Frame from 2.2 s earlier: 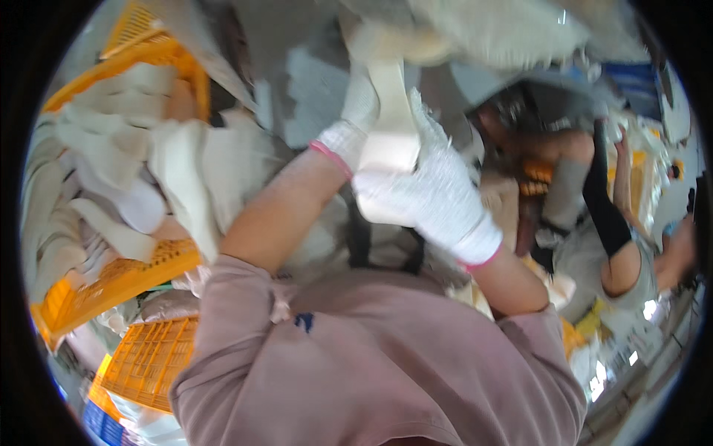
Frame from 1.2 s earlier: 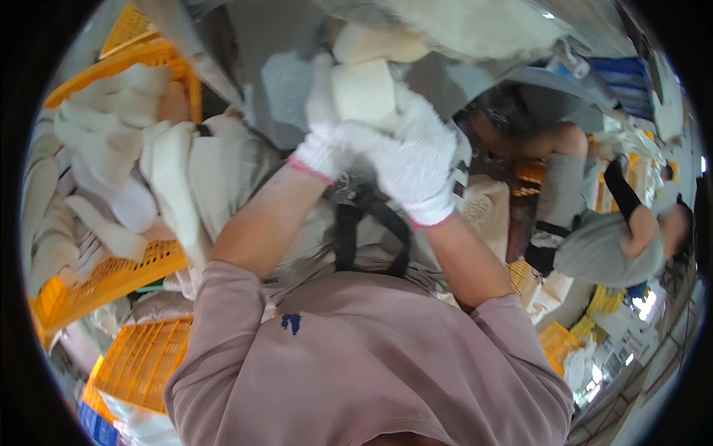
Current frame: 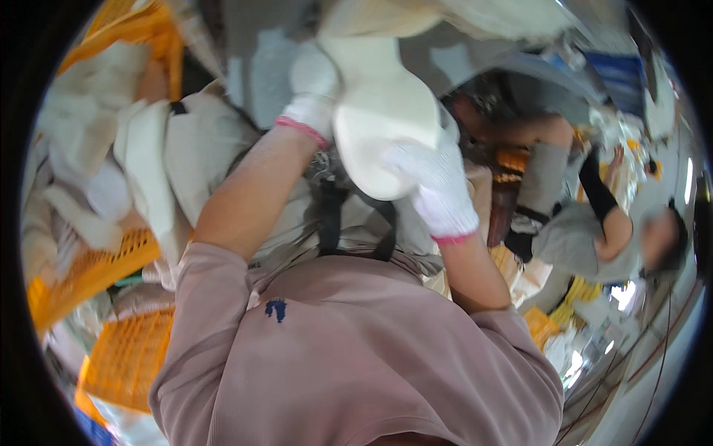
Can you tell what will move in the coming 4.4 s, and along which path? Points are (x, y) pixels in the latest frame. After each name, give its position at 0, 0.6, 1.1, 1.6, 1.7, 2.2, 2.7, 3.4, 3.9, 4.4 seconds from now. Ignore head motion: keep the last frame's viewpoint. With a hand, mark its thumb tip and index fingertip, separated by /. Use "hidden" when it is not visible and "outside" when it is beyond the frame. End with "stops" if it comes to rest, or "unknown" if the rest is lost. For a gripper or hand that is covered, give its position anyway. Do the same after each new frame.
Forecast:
white shoe sole: (379, 111) (436, 123) hidden hidden hidden hidden hidden hidden hidden hidden
white shoe sole: (153, 173) (153, 173) (153, 173) (177, 196) (182, 182) (437, 177) (474, 99) (463, 71) (386, 101) (369, 104)
white shoe sole: (126, 151) (126, 151) (151, 176) (125, 259) (95, 296) (88, 234) stops
left hand: (325, 42)/(352, 45) (381, 109)/(375, 101) (160, 166)/(141, 143) (134, 266)/(106, 225) (103, 301)/(75, 273) (231, 186)/(182, 154) (436, 41)/(438, 39) (438, 33)/(434, 32) (406, 71)/(401, 66) (347, 36)/(397, 56)
right hand: (389, 133)/(386, 112) (445, 198)/(446, 168) (281, 224)/(263, 175) (204, 261)/(150, 202) (219, 237)/(154, 189) (452, 191)/(452, 163) (492, 130)/(514, 101) (480, 92)/(527, 74) (440, 38)/(445, 27) (381, 151)/(387, 109)

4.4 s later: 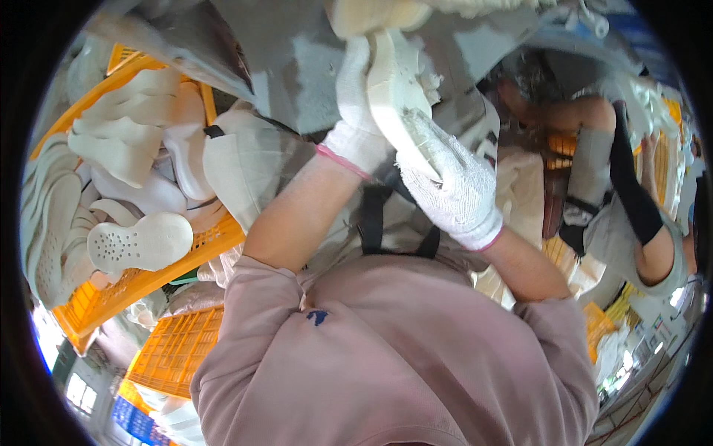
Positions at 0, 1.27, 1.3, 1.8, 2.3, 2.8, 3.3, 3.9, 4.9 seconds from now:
white shoe sole: (396, 100) (400, 108) (403, 119) (366, 69) (367, 52) (389, 70) (439, 105) hidden hidden
white shoe sole: (140, 243) (140, 243) (140, 243) (140, 243) (140, 243) (140, 243) (140, 243) (140, 219) (481, 48)
left hand: (358, 36)/(414, 48) (370, 20)/(395, 23) (372, 24)/(399, 28) (347, 22)/(358, 25) (342, 35)/(357, 31) (332, 31)/(362, 26) (351, 37)/(388, 31) (121, 213)/(119, 237) (427, 11)/(441, 12)
right hand: (409, 148)/(404, 105) (367, 161)/(381, 102) (371, 172)/(395, 100) (336, 99)/(374, 56) (334, 92)/(359, 56) (381, 126)/(397, 111) (456, 160)/(450, 144) (464, 103)/(462, 79) (505, 77)/(514, 43)

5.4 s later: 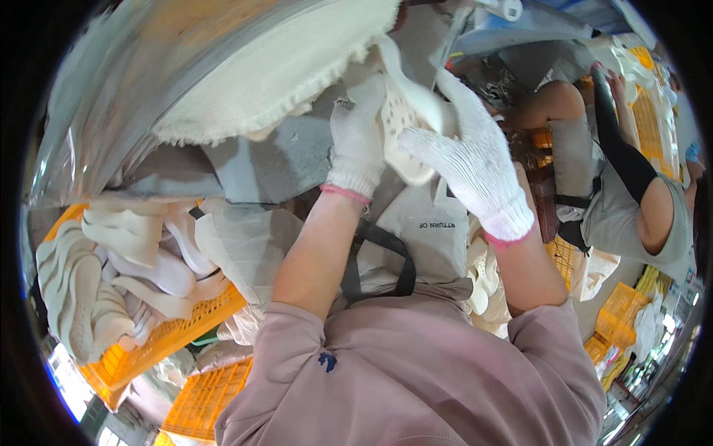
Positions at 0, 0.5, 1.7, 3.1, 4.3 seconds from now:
white shoe sole: (410, 111) (346, 104) (315, 138) (306, 132) (348, 159)
left hand: (370, 78)/(377, 77) (333, 115)/(328, 113) (297, 102)/(322, 100) (289, 124)/(311, 109) (297, 105)/(312, 104)
right hand: (397, 110)/(428, 74) (357, 75)/(372, 62) (319, 159)/(317, 129) (284, 168)/(308, 131) (374, 205)/(370, 179)

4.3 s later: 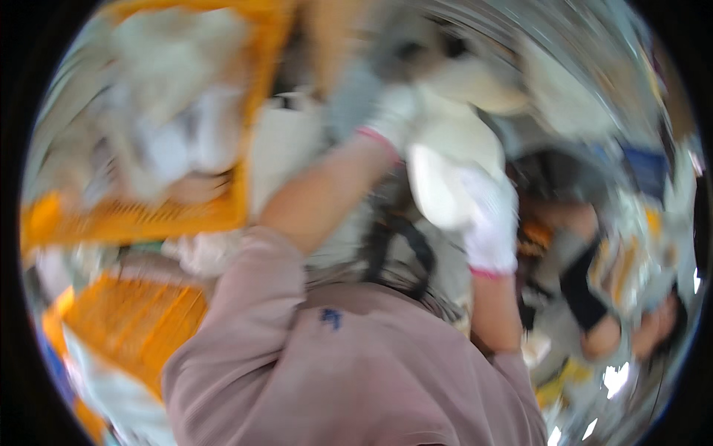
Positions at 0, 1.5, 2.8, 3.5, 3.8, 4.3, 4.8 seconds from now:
white shoe sole: hidden (195, 237) (465, 206) (436, 112) (509, 153) (441, 151) (439, 154)
left hand: (425, 83)/(429, 90) (182, 287)/(178, 202) (440, 174)/(438, 163) (413, 108)/(400, 84) (502, 121)/(502, 119) (468, 122)/(458, 121) (425, 83)/(473, 106)
right hand: (458, 205)/(459, 183) (242, 227)/(191, 208) (488, 268)/(498, 238) (503, 109)/(502, 103) (517, 164)/(545, 137) (500, 100)/(505, 94) (438, 202)/(450, 160)

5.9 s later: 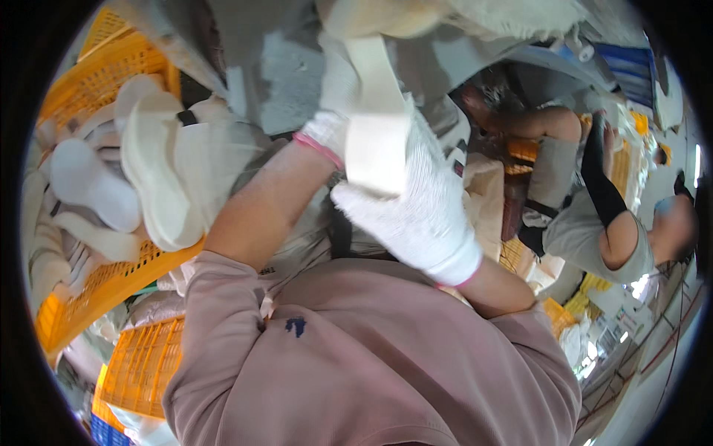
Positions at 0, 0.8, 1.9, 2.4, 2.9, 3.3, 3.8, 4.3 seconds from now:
white shoe sole: (377, 120) (360, 107) (481, 166) hidden hidden hidden hidden hidden
white shoe sole: (163, 173) (163, 173) (163, 173) (163, 173) (198, 218) (126, 195) (367, 206) (482, 120)
white shoe sole: (136, 165) (136, 165) (136, 165) (149, 199) (134, 186) (120, 202) (104, 222) (117, 190)
left hand: (359, 36)/(382, 37) (364, 63)/(363, 42) (282, 112)/(256, 96) (143, 166)/(132, 176) (83, 203)/(80, 187) (113, 272)/(88, 249) (96, 145)/(69, 151) (451, 54)/(448, 42)
right hand: (347, 162)/(372, 104) (330, 94)/(361, 58) (478, 205)/(479, 181) (201, 216)/(167, 155) (137, 258)/(130, 152) (109, 302)/(105, 174) (444, 196)/(431, 167) (492, 167)/(531, 132)

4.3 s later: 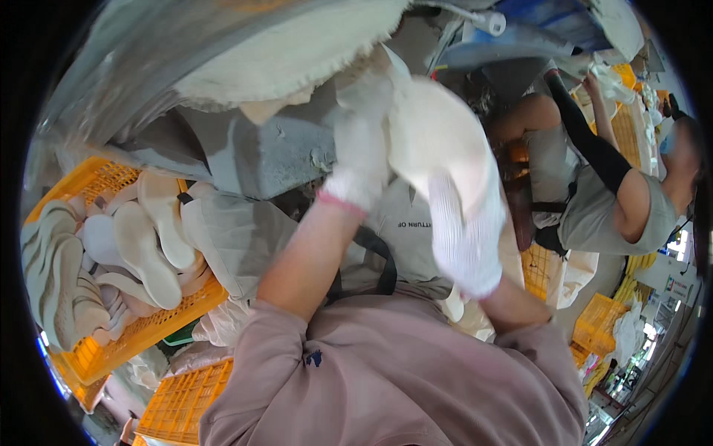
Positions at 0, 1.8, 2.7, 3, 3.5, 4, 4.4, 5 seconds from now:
white shoe sole: (435, 139) (337, 155) (332, 149) (337, 156) (312, 121) (335, 152) (386, 180) hidden
left hand: (379, 90)/(378, 78) (284, 108)/(328, 101) (288, 84)/(310, 79) (290, 101)/(323, 97) (280, 113)/(293, 101) (288, 104)/(313, 93) (300, 115)/(328, 100) (141, 232)/(112, 237)
right hand: (427, 183)/(461, 134) (351, 180)/(338, 161) (294, 187)/(291, 154) (298, 207)/(323, 144) (290, 156)/(302, 127) (319, 200)/(320, 147) (373, 220)/(378, 197) (472, 238)/(476, 222)

